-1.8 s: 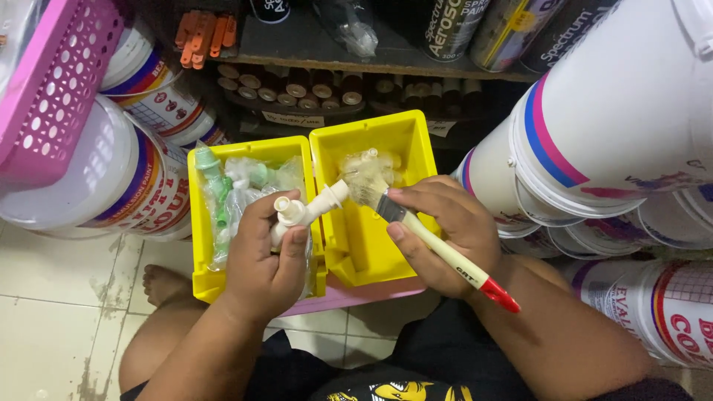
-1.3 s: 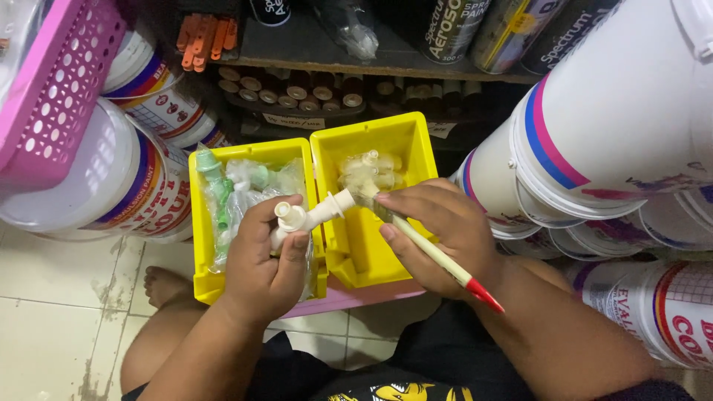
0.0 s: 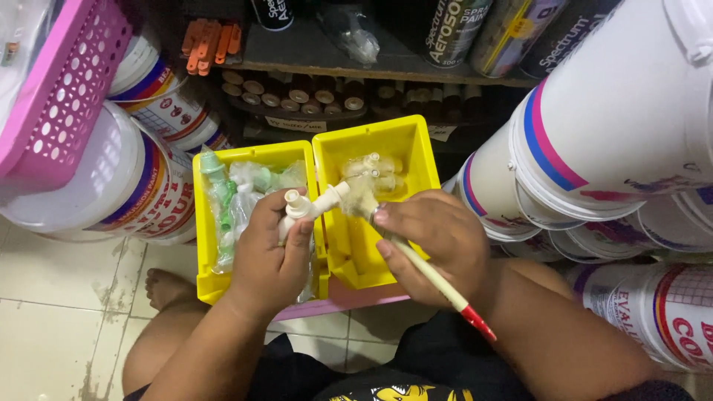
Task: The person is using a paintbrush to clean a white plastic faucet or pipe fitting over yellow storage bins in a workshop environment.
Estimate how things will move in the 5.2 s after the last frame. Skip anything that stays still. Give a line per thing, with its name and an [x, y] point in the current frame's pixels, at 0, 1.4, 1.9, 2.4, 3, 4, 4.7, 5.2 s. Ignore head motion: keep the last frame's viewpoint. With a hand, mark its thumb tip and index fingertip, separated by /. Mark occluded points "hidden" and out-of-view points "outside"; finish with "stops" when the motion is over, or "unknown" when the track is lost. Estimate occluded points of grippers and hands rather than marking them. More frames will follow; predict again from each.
white plastic faucet: [310, 208] [307, 210] [311, 210] [317, 211] [323, 211] stops
left hand: [304, 219]/[300, 191] [302, 220]/[297, 190] [305, 221]/[300, 193] [311, 220]/[306, 193] [318, 221]/[314, 196] stops
right hand: [385, 244]/[375, 222] [381, 238]/[367, 229] [383, 246]/[367, 248] [385, 244]/[380, 258] [394, 239]/[390, 255] [395, 238]/[393, 261] stops

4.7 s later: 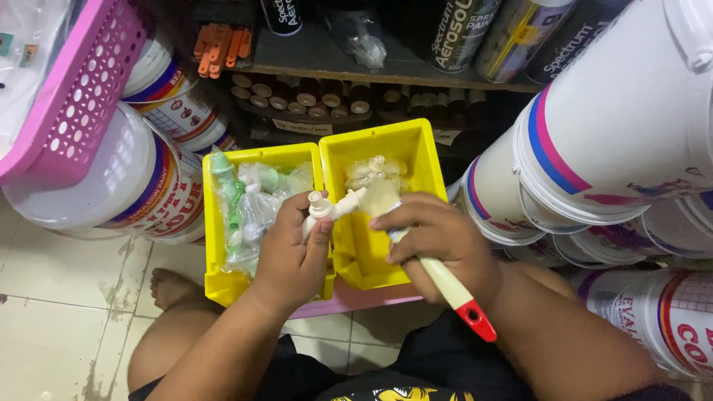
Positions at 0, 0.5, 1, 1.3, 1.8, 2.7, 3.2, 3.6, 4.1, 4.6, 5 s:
white plastic faucet: [330, 211] [331, 209] [332, 210] [332, 209] [329, 208] [337, 218] stops
paintbrush with red-tipped cream handle: [430, 262] [430, 258] [434, 251] [435, 250] [421, 264] [455, 214] [457, 192] [458, 188] [452, 183] [454, 183] [452, 197]
left hand: [324, 217]/[322, 195] [323, 217]/[321, 195] [323, 217]/[322, 197] [324, 217]/[324, 195] [324, 217]/[322, 196] [340, 229]/[331, 201] [344, 227]/[331, 205] [340, 225]/[327, 205] [340, 225]/[329, 205] [344, 229]/[333, 207] [341, 224]/[328, 204]
right hand: [394, 246]/[395, 268] [394, 243]/[396, 265] [401, 236]/[400, 257] [400, 238]/[398, 256] [386, 244]/[387, 265] [391, 219]/[389, 195] [385, 207]/[390, 186] [384, 211]/[393, 188] [383, 201]/[391, 183] [386, 195]/[394, 183] [381, 213]/[388, 199]

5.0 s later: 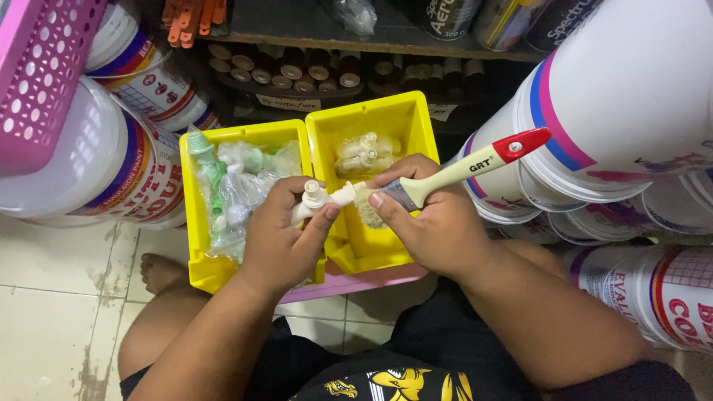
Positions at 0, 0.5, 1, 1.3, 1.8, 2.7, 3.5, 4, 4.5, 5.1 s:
white plastic faucet: [324, 202] [324, 199] [322, 198] [321, 197] [321, 197] [322, 199] [323, 200] [324, 211] [320, 215] [321, 216]
paintbrush with red-tipped cream handle: [450, 175] [455, 191] [445, 211] [454, 219] [434, 231] [456, 205] [465, 188] [448, 172] [439, 212] [433, 209]
left hand: [331, 206]/[318, 185] [328, 202]/[316, 184] [326, 200]/[313, 182] [327, 199]/[314, 182] [326, 199]/[315, 181] [329, 202]/[316, 182] [329, 202]/[318, 182] [338, 215]/[323, 200] [341, 225]/[330, 202] [345, 220]/[330, 208]
right hand: [374, 194]/[381, 178] [377, 197]/[378, 184] [372, 203]/[373, 191] [375, 207]/[377, 198] [368, 211]/[366, 204] [384, 206]/[384, 186] [389, 212]/[392, 170] [403, 196]/[398, 173] [366, 237]/[373, 193] [359, 220]/[376, 186]

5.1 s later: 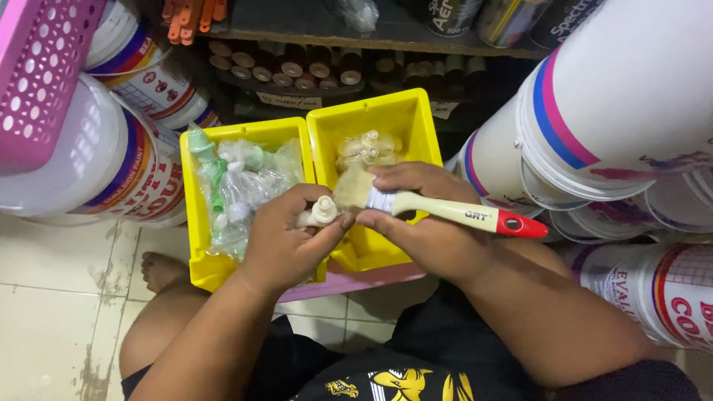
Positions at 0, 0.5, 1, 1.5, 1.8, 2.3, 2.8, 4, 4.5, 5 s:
white plastic faucet: [323, 214] [319, 216] [323, 217] [339, 242] [331, 239] [333, 245] [336, 236] [325, 211] stops
paintbrush with red-tipped cream handle: [437, 207] [434, 232] [443, 201] [430, 190] [428, 191] [429, 190] [423, 178] [430, 221] [442, 210] [444, 185]
left hand: [347, 218]/[333, 206] [345, 226]/[335, 203] [347, 230]/[333, 197] [354, 248]/[351, 215] [351, 243]/[343, 217] [354, 252]/[346, 225] [354, 240]/[343, 213] [351, 224]/[329, 181] [340, 204]/[336, 187] [341, 204]/[340, 190]
right hand: [362, 218]/[379, 184] [357, 256]/[365, 215] [370, 228]/[381, 189] [382, 213]/[382, 207] [382, 214]/[376, 207] [397, 195]/[385, 213] [409, 169]/[388, 181] [376, 212]/[368, 186] [389, 204]/[379, 178] [399, 192]/[382, 173]

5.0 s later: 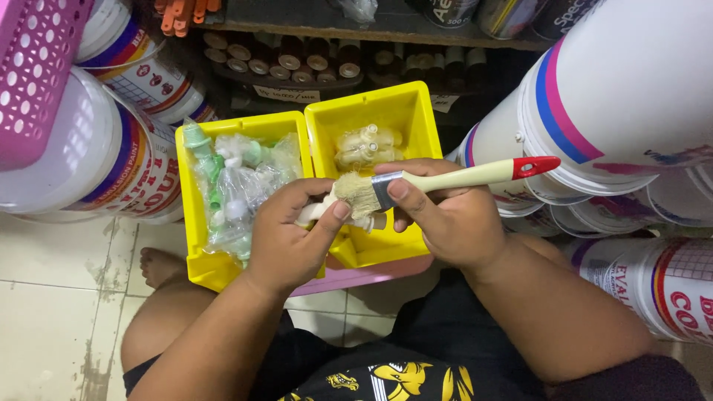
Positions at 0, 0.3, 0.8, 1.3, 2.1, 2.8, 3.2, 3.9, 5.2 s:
paintbrush with red-tipped cream handle: [442, 182] [446, 179] [433, 221] [431, 241] [406, 250] [412, 249] [419, 225] stops
left hand: [338, 202]/[337, 188] [344, 209]/[340, 190] [349, 217]/[339, 186] [346, 217]/[336, 186] [328, 212]/[327, 178] [347, 216]/[333, 176] [345, 208]/[327, 172] [340, 206]/[322, 170] [335, 205]/[324, 172]
right hand: [397, 189]/[380, 170] [404, 188]/[386, 167] [380, 206]/[372, 181] [385, 227]/[370, 205] [364, 235]/[348, 212] [365, 232]/[349, 211] [368, 215]/[359, 196] [380, 211]/[369, 189] [373, 211]/[356, 189]

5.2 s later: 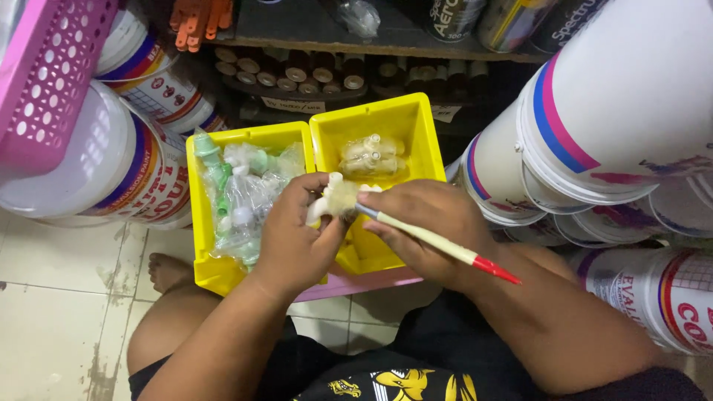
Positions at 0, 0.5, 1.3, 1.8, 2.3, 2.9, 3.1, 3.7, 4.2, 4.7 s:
paintbrush with red-tipped cream handle: [420, 234] [440, 232] [428, 239] [436, 234] [425, 245] [426, 261] [439, 247] [427, 249] [430, 261] [425, 245]
left hand: [337, 211]/[326, 179] [349, 222]/[333, 190] [343, 230]/[330, 194] [342, 227]/[325, 192] [341, 229]/[326, 194] [342, 227]/[330, 194] [345, 227]/[330, 196] [344, 227]/[331, 196] [342, 229]/[333, 195] [339, 231]/[332, 193]
right hand: [372, 218]/[356, 196] [390, 232]/[376, 211] [389, 228]/[364, 223] [391, 218]/[376, 216] [387, 227]/[368, 220] [381, 242]/[365, 237] [405, 222]/[380, 220] [396, 228]/[373, 221] [385, 238]/[369, 232] [395, 220]/[374, 219]

